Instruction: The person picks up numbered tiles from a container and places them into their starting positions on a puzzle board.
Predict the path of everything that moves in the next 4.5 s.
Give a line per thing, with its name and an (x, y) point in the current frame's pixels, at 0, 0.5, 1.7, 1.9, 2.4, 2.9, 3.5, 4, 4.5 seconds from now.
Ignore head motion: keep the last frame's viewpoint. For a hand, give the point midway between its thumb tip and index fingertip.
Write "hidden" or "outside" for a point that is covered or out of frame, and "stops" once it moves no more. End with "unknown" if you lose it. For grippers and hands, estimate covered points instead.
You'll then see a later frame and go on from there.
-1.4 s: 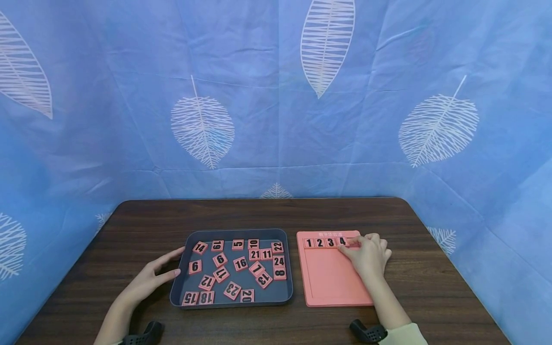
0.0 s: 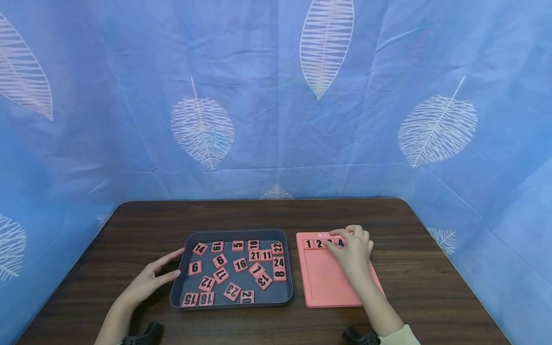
pink number 5 tile: (237, 245) (237, 245) (237, 246) (238, 246) (237, 246) (237, 248) (239, 249) (245, 246) (260, 247)
right hand: (333, 239) (295, 243) (245, 247) (245, 247) (247, 249) (247, 250) (248, 253) (255, 251) (269, 251)

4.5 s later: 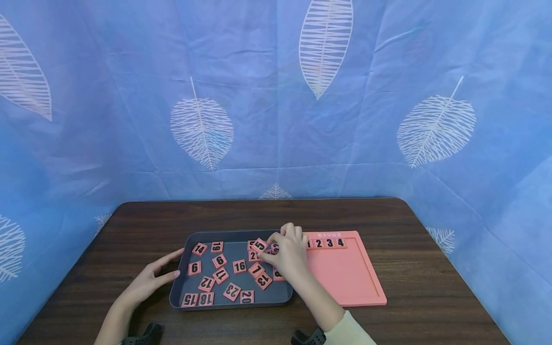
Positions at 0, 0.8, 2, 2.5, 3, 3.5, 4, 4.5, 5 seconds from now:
pink number 5 tile: (260, 246) (299, 242) (349, 238) (353, 241) stops
right hand: (269, 251) (309, 248) (359, 244) (363, 245) (362, 247) (363, 243) (344, 239) (306, 250) (265, 258)

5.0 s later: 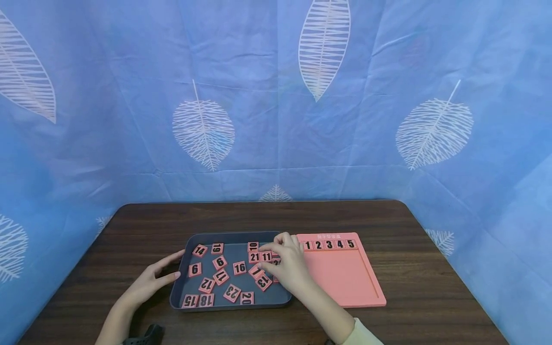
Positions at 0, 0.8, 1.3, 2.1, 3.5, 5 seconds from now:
pink number 6 tile: (220, 263) (220, 263) (220, 263) (222, 263) (263, 260) (311, 257)
right hand: (264, 257) (229, 261) (227, 260) (229, 263) (269, 262) (319, 257)

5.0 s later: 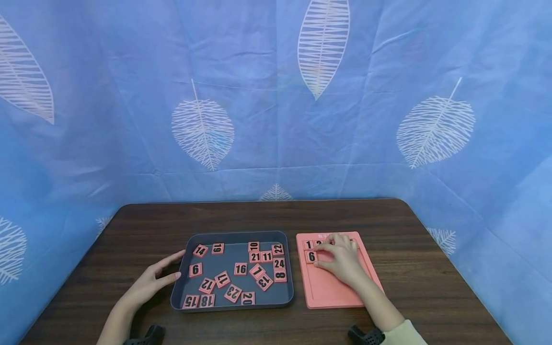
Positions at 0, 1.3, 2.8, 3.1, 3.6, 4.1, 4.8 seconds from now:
pink number 7 tile: hidden hidden (257, 272) (259, 272) (260, 273) (262, 270) (285, 264)
right hand: (320, 256) (311, 249) (264, 274) (266, 278) (269, 279) (271, 273) (295, 267)

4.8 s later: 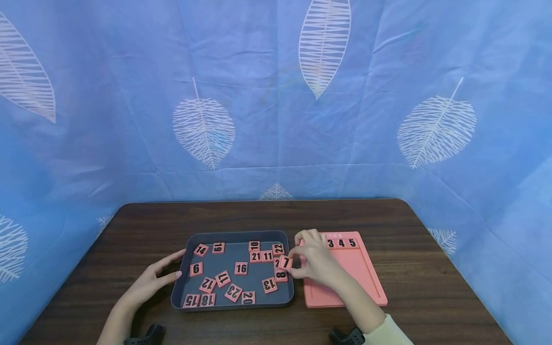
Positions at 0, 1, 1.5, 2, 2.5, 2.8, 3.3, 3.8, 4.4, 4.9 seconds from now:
pink number 7 tile: (285, 263) (323, 253) stops
right hand: (295, 266) (333, 254) (331, 254) (327, 254) (307, 265) (294, 273) (285, 277) (285, 279) (285, 279) (286, 272)

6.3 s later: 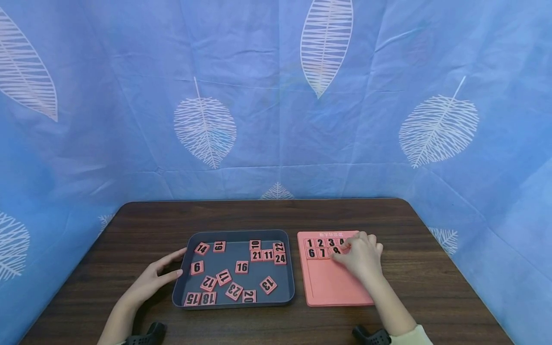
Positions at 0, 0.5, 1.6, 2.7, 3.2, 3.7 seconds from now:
right hand: (343, 254) (344, 257) (344, 257) (295, 253) (252, 263) (225, 262)

